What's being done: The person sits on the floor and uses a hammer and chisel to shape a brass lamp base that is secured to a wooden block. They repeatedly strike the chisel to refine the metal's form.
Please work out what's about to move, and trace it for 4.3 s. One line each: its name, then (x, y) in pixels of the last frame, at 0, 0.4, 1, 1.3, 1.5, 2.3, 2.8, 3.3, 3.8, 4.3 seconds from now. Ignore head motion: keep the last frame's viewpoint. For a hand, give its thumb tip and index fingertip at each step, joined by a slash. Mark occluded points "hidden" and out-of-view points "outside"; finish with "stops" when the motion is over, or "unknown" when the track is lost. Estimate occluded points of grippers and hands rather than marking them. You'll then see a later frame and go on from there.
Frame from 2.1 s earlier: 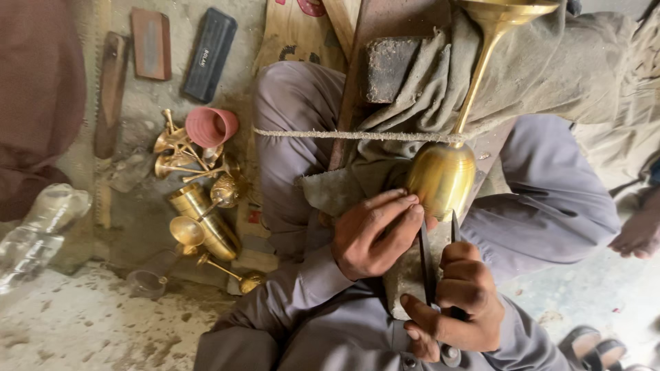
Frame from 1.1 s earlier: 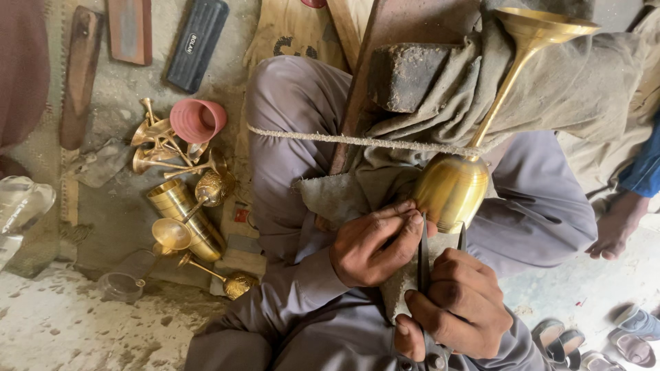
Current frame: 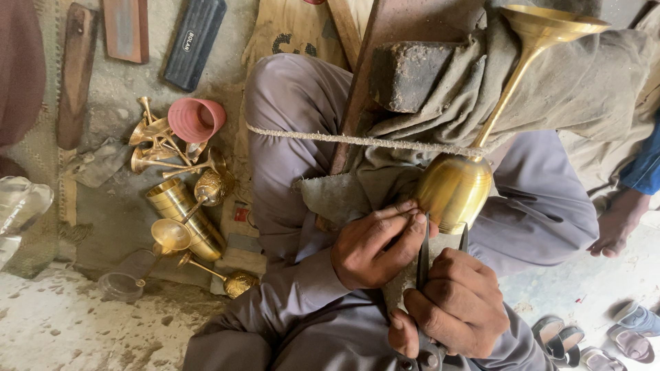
brass goblet: (459, 177) (450, 180) (451, 182) (449, 185) (444, 185) (443, 183) (452, 185) (451, 184) (458, 188) (465, 200)
metal divider compass: (428, 295) (506, 346) (503, 365) (513, 341) (505, 325) (509, 310) (490, 305) (491, 302) (541, 314) (505, 234)
left hand: (429, 224)/(424, 218) (437, 238)/(417, 164) (455, 237)/(415, 166) (443, 254)/(412, 181) (442, 247)/(407, 179) (438, 242)/(405, 179) (438, 240)/(413, 177) (438, 239)/(414, 178) (438, 246)/(415, 180) (467, 249)/(433, 180)
right hand: (397, 305)/(403, 291) outside/(499, 369) outside outside/(501, 345) outside/(494, 331) (533, 359)/(505, 320) (482, 345)/(475, 317) (486, 338)/(482, 310) (517, 317)/(546, 321) (500, 236)/(507, 221)

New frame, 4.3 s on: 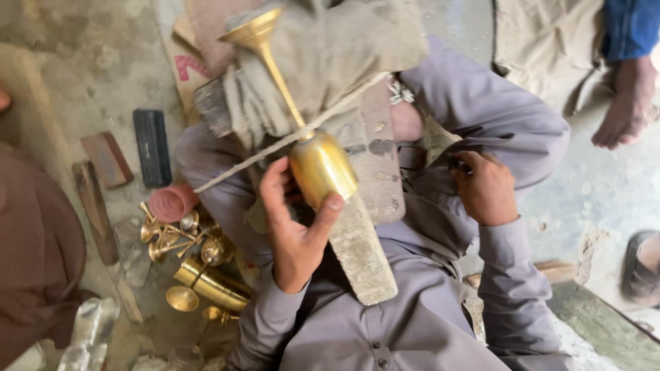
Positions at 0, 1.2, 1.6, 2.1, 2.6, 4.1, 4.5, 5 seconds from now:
brass goblet: (318, 159) (326, 156) (318, 161) (328, 165) (325, 164) (341, 160) (346, 159) (347, 159)
small metal chisel: hidden (463, 175) (398, 173) (404, 174) (399, 178) (405, 201) (400, 217) (393, 222)
left hand: (338, 196)/(289, 157) (331, 205)/(293, 150) (334, 208)/(300, 151) (336, 218)/(303, 166) (334, 215)/(303, 162) (348, 212)/(315, 158) (354, 206)/(313, 157) (357, 207)/(315, 157)
right hand: (457, 169)/(456, 152) (445, 172)/(434, 158) (360, 170)/(362, 162) (372, 172)/(369, 159) (362, 168)/(365, 164) (375, 186)/(375, 184) (371, 194)/(375, 190) (365, 195)/(371, 193)

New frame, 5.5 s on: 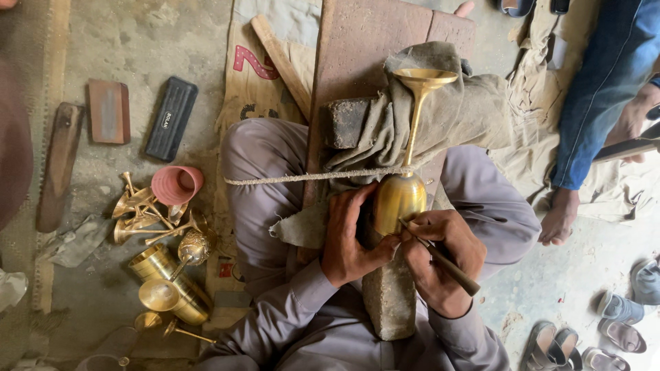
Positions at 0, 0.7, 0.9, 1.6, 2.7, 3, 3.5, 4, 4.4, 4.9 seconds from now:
small metal chisel: (440, 258) (472, 262) (503, 289) (461, 196) (463, 187) (467, 193) (479, 198) (479, 204) (491, 203) (487, 223)
left hand: (398, 239)/(370, 183) (417, 243)/(367, 195) (415, 240)/(374, 196) (416, 238)/(378, 188) (420, 239)/(380, 184) (419, 237)/(380, 183) (418, 237)/(374, 181) (417, 238)/(377, 184) (408, 234)/(384, 188) (400, 233)/(383, 178)
right hand: (410, 238)/(417, 231) (440, 245)/(443, 240) (473, 270)/(476, 261) (435, 206)/(431, 197) (436, 197)/(438, 194) (437, 203)/(440, 200) (446, 202)/(448, 201) (444, 205)/(449, 204) (460, 204)/(467, 198) (451, 218)/(456, 214)

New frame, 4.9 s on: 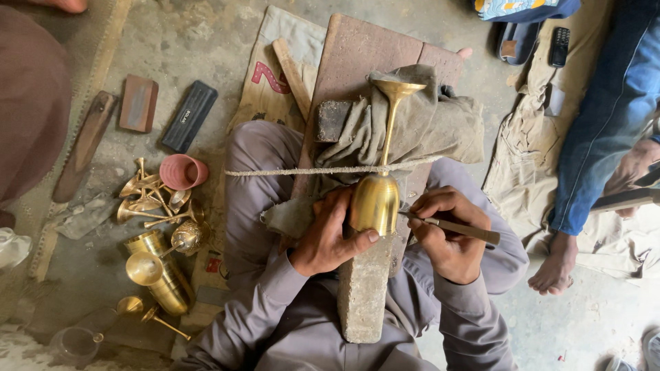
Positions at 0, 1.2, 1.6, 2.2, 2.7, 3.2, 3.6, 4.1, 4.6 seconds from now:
brass goblet: (376, 194) (376, 191) (374, 190) (383, 191) (388, 221) stops
small metal chisel: (452, 227) (437, 224) (436, 231) (457, 241) (418, 311) (307, 273) (287, 268) (284, 262) (201, 253)
left hand: (373, 236)/(363, 185) (375, 236)/(358, 181) (372, 233)/(359, 182) (396, 232)/(355, 184) (403, 297)/(391, 256) (322, 282)/(314, 263) (303, 278)/(295, 258) (301, 272)/(293, 253) (221, 257)/(208, 241)
right hand: (419, 221)/(423, 216) (405, 215)/(405, 212) (400, 220)/(405, 219) (436, 227)/(436, 225) (401, 311)/(417, 307) (380, 237)/(387, 226) (422, 271)/(442, 260) (394, 315)/(412, 304) (435, 260)/(453, 249)

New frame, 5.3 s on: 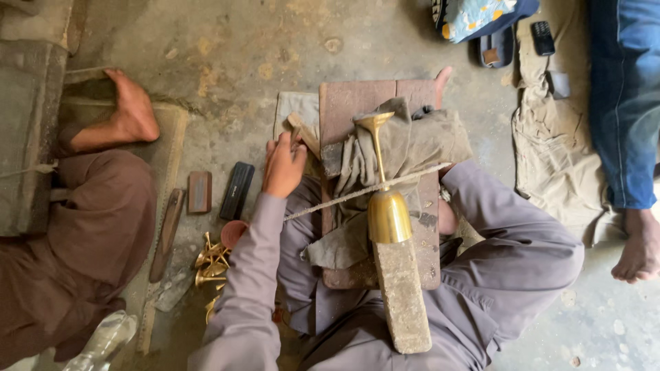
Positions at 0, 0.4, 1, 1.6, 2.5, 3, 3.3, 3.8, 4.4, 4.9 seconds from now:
small metal chisel: (295, 142) (302, 145) (396, 163) (395, 150) (420, 157) (423, 159) (423, 159) (423, 161) (421, 165) (416, 167)
wooden mallet stick: outside (607, 367) (562, 173) (530, 165) (533, 125) (534, 137) (530, 136) (542, 129) (537, 155) (539, 151)
left hand: (299, 143)/(293, 134) (309, 145)/(308, 141) (410, 183)/(394, 156) (409, 169)/(393, 145) (423, 175)/(417, 147) (423, 177)/(421, 151) (425, 179)/(418, 154) (426, 180)/(420, 155) (425, 183)/(417, 160) (420, 185)/(414, 159)
right hand: (488, 239)/(502, 225) (563, 309)/(579, 302) (507, 214)/(516, 195) (508, 207)/(519, 179) (512, 182)/(526, 147) (514, 187)/(530, 156) (525, 188)/(525, 155) (534, 180)/(539, 146) (537, 180)/(540, 146) (543, 174)/(546, 142)

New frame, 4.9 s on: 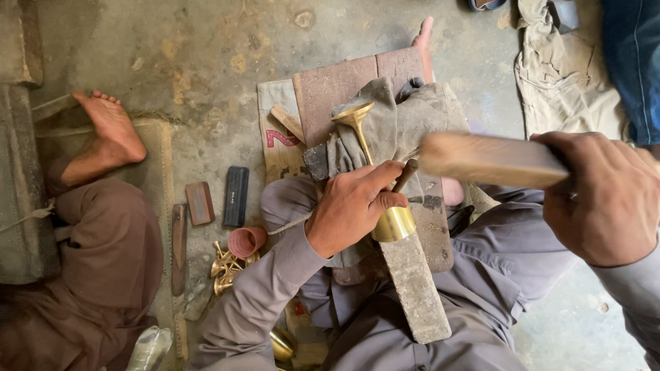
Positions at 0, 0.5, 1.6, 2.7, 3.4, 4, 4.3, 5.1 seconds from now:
small metal chisel: (403, 179) (398, 184) (385, 184) (389, 174) (374, 177) (367, 179) (360, 179) (356, 180)
wooden mallet stick: (536, 163) (524, 156) (513, 131) (524, 153) (482, 136) (450, 81) (419, 68) (377, 87)
left hand: (410, 199)/(401, 171) (407, 201)/(395, 174) (396, 201)/(387, 172) (398, 188)/(393, 158) (387, 187)/(374, 159) (379, 189)/(367, 177) (374, 190)/(365, 179) (370, 186)/(363, 179)
right hand: (546, 173)/(548, 137) (542, 157)/(537, 124) (523, 165)/(527, 118) (545, 158)/(519, 123) (485, 134)/(467, 106) (462, 111)/(454, 72) (450, 106)/(422, 80) (406, 90)/(399, 78)

